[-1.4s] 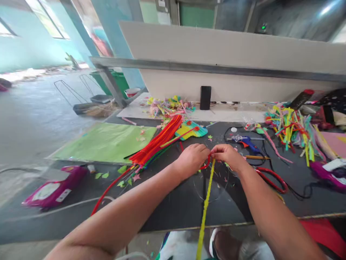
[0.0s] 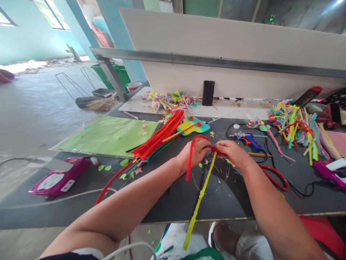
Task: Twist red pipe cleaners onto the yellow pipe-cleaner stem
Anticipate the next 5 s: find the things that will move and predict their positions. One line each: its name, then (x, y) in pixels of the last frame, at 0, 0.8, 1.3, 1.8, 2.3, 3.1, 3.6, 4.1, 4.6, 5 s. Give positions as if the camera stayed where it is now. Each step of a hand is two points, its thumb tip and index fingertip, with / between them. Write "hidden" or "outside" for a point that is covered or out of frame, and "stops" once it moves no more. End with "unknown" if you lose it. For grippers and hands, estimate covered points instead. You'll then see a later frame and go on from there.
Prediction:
yellow pipe-cleaner stem with wire hoop: (202, 194) (201, 194) (205, 199) (207, 197) (203, 199) (206, 201) (206, 191) (207, 196) (203, 196) (202, 179)
red pipe cleaner: (195, 139) (191, 140) (186, 139) (182, 141) (186, 137) (204, 151) (190, 139) (194, 143) (194, 140) (205, 136)
left hand: (209, 149)/(212, 148) (210, 149)/(213, 149) (210, 151)/(209, 154) (208, 153)/(211, 154) (210, 153)/(209, 152) (211, 153)/(208, 155) (209, 144)/(206, 147) (212, 144)/(210, 148) (213, 145)/(209, 148) (216, 144)/(215, 146)
right hand: (214, 147)/(212, 150) (211, 151)/(212, 151) (212, 153)/(213, 154) (213, 152)/(215, 152) (213, 152)/(213, 152) (211, 155)/(213, 155) (223, 135)/(214, 143) (213, 149)/(213, 150) (211, 149)/(210, 150) (221, 140)/(219, 140)

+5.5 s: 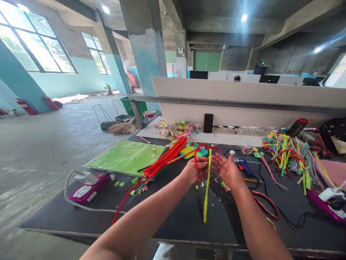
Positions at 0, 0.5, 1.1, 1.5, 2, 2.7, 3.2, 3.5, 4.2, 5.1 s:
yellow pipe-cleaner stem with wire hoop: (208, 184) (204, 170) (214, 164) (211, 169) (201, 175) (200, 180) (199, 185) (206, 199) (206, 195) (206, 176)
red pipe cleaner: (198, 147) (198, 144) (207, 136) (197, 140) (177, 166) (187, 162) (181, 168) (191, 171) (194, 159) (210, 146)
left hand: (209, 163)/(208, 160) (201, 146)/(203, 144) (184, 120)/(190, 113) (191, 151)/(192, 145) (185, 150)/(189, 150) (186, 152)/(191, 150) (187, 152)/(189, 154) (197, 161)/(199, 162) (192, 155)/(198, 156) (207, 176)/(207, 180)
right hand: (231, 154)/(217, 154) (203, 172)/(200, 163) (210, 166)/(208, 160) (210, 164)/(205, 162) (200, 174)/(195, 172) (199, 177)/(193, 177) (200, 179)/(194, 178) (207, 168)/(202, 165) (213, 163)/(208, 160) (223, 159)/(218, 154)

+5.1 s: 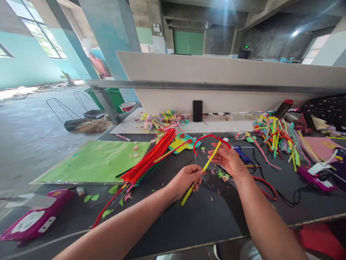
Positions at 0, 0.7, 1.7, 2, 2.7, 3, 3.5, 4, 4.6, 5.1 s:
yellow pipe-cleaner stem with wire hoop: (203, 172) (208, 172) (200, 220) (199, 224) (210, 222) (209, 226) (203, 224) (203, 219) stops
red pipe cleaner: (204, 136) (210, 145) (187, 166) (176, 163) (203, 161) (198, 172) (200, 142) (186, 147) (194, 157) (192, 153)
left hand: (204, 171)/(204, 175) (206, 177)/(204, 182) (199, 164)/(198, 166) (198, 163)/(195, 166) (195, 168)/(198, 165) (195, 167)/(199, 162) (197, 167)/(199, 167) (201, 171)/(200, 172) (203, 176)/(205, 178) (198, 173)/(203, 168)
right hand: (221, 150)/(214, 145) (224, 148)/(221, 147) (199, 169)/(199, 172) (199, 170)/(198, 173) (204, 163)/(203, 164) (202, 166)/(201, 168) (202, 166)/(201, 170) (205, 163)/(203, 165) (205, 164)/(204, 166) (203, 167)/(202, 170)

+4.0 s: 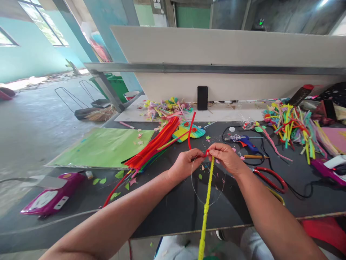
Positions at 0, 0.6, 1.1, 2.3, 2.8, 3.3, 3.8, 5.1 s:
yellow pipe-cleaner stem with wire hoop: (207, 207) (210, 205) (209, 206) (195, 210) (194, 213) (194, 215) (195, 215) (197, 207)
red pipe cleaner: (190, 135) (199, 145) (196, 141) (200, 169) (197, 161) (194, 164) (195, 171) (196, 157)
left hand: (205, 159)/(204, 160) (207, 165)/(210, 167) (203, 161)/(208, 156) (201, 162)/(204, 160) (205, 159)/(200, 163) (206, 160)/(200, 163) (206, 159)/(199, 163) (203, 158)/(205, 157)
right hand: (210, 152)/(207, 154) (210, 153)/(208, 155) (208, 155)/(207, 159) (206, 160)/(206, 160) (204, 162)/(205, 162) (203, 164)/(205, 164) (204, 164)/(205, 165) (204, 157)/(205, 158)

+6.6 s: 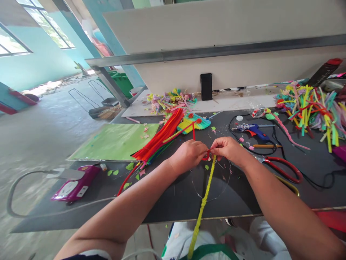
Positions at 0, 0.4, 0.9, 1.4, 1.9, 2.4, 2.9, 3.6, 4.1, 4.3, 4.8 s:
yellow pipe-cleaner stem with wire hoop: (204, 201) (206, 205) (207, 203) (209, 202) (211, 202) (210, 204) (211, 204) (211, 204) (212, 205) (211, 204) (213, 202)
red pipe cleaner: (194, 136) (207, 166) (208, 164) (214, 167) (217, 166) (225, 158) (231, 148) (227, 139) (224, 143) (227, 136) (211, 132)
left hand: (207, 153)/(206, 156) (206, 154)/(204, 158) (206, 152)/(208, 154) (211, 152)/(207, 153) (211, 149)/(208, 153) (211, 148)/(209, 149) (211, 146)/(208, 147) (211, 146)/(207, 148) (211, 147)/(209, 149) (210, 147)/(207, 149) (209, 157)/(208, 156)

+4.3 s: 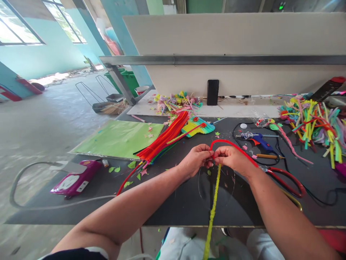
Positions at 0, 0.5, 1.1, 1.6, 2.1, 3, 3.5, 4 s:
red pipe cleaner: (232, 144) (217, 138) (211, 136) (219, 137) (220, 139) (210, 140) (213, 161) (216, 165)
left hand: (215, 153)/(212, 155) (214, 162)/(212, 161) (212, 151)/(209, 156) (212, 157)/(212, 155) (217, 157)/(215, 159) (212, 160)/(215, 160) (213, 160)/(210, 161) (214, 155)/(210, 158)
right hand: (214, 161)/(216, 160) (214, 158)/(215, 158) (217, 157)/(215, 158) (220, 156)/(217, 154) (219, 156)/(217, 155) (217, 157)/(216, 156) stops

